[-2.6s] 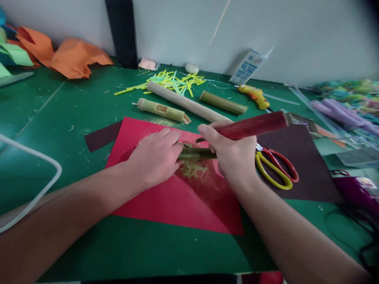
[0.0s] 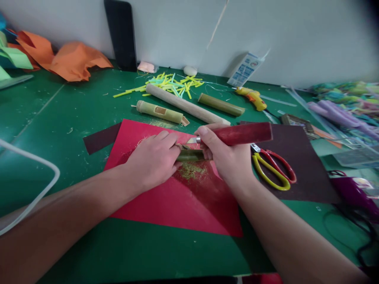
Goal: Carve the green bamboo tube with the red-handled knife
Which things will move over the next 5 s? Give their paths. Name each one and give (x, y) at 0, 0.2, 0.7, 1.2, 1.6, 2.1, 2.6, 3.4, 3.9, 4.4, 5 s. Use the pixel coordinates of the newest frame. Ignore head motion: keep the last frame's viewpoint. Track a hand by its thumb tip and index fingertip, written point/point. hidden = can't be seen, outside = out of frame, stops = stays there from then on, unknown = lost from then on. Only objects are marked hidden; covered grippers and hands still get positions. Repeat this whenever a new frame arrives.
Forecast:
left hand: (178, 159)/(174, 153) (178, 160)/(174, 154) (179, 160)/(176, 152) (178, 159)/(175, 153) (178, 158)/(175, 154) (182, 163)/(178, 156) (181, 159)/(177, 155) (182, 158)/(182, 153) (181, 158)/(181, 151) (181, 156)/(179, 151) (180, 157)/(177, 150)
right hand: (198, 126)/(199, 135) (199, 124)/(199, 136) (201, 126)/(199, 139) (196, 133)/(197, 140) (192, 135)/(195, 143) (192, 137)/(193, 147) (193, 137)/(195, 148) (193, 137)/(194, 147) (190, 134)/(193, 146) (193, 138)/(195, 150) (192, 134)/(194, 145)

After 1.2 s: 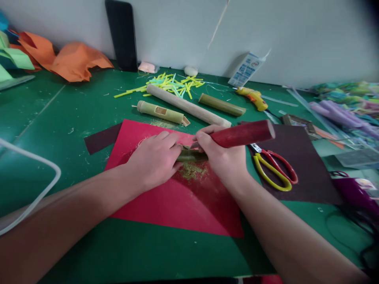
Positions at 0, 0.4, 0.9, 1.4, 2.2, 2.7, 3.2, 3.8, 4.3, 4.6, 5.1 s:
right hand: (196, 134)/(197, 140) (192, 136)/(196, 144) (193, 137)/(194, 147) (193, 138)/(195, 148) (194, 138)/(195, 148) (191, 135)/(194, 146) (194, 138)/(196, 151) (193, 134)/(195, 146) (192, 135)/(192, 146) (192, 141)/(195, 154) (192, 133)/(193, 145)

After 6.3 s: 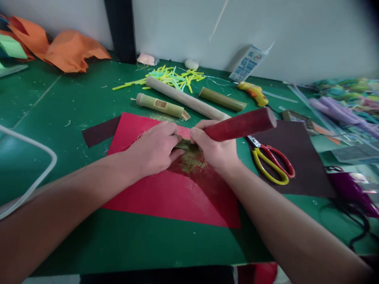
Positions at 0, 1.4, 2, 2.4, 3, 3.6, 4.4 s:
red-handled carving knife: (232, 127) (229, 125) (240, 120) (245, 121) (236, 115) (238, 120) (228, 119)
right hand: (192, 132)/(195, 145) (193, 134)/(196, 145) (199, 110)/(205, 121) (202, 110)/(201, 123) (196, 112)/(199, 125) (195, 118)/(199, 130) (192, 125)/(198, 136)

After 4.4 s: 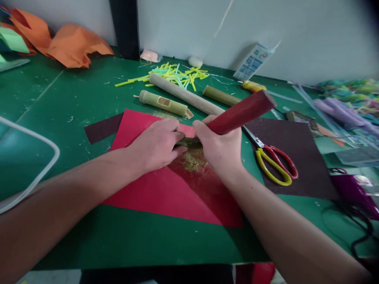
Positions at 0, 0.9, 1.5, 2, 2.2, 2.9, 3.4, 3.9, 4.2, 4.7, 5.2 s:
red-handled carving knife: (233, 118) (237, 115) (239, 117) (238, 117) (237, 119) (241, 118) (228, 122) (236, 119) (225, 123) (236, 118) (235, 119)
right hand: (196, 124)/(201, 135) (203, 124)/(208, 135) (203, 126)/(207, 133) (202, 125)/(206, 132) (201, 126)/(207, 134) (203, 129)/(205, 137) (198, 132)/(202, 141) (200, 128)/(201, 134) (197, 132)/(201, 140) (200, 128)/(204, 135) (201, 129)/(203, 137)

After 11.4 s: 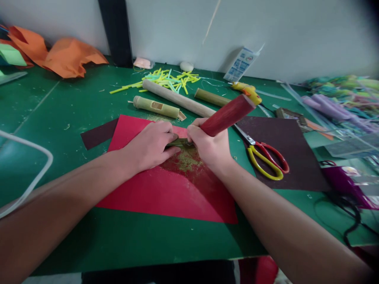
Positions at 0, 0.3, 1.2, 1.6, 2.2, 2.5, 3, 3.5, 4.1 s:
red-handled carving knife: (220, 120) (220, 118) (221, 119) (222, 119) (225, 121) (221, 120) (221, 121) (222, 121) (224, 127)
left hand: (179, 147)/(175, 144) (178, 146)/(174, 144) (178, 147)/(174, 145) (178, 149)/(175, 145) (178, 149)/(175, 146) (179, 150)/(176, 146) (178, 150)/(175, 146) (178, 150)/(175, 146) (181, 146)/(180, 134)
right hand: (190, 131)/(197, 138) (190, 127)/(194, 137) (188, 124)/(191, 135) (190, 129)/(198, 138) (191, 125)/(195, 137) (190, 132)/(196, 141) (188, 128)/(192, 139) (190, 130)/(195, 142) (188, 122)/(191, 136)

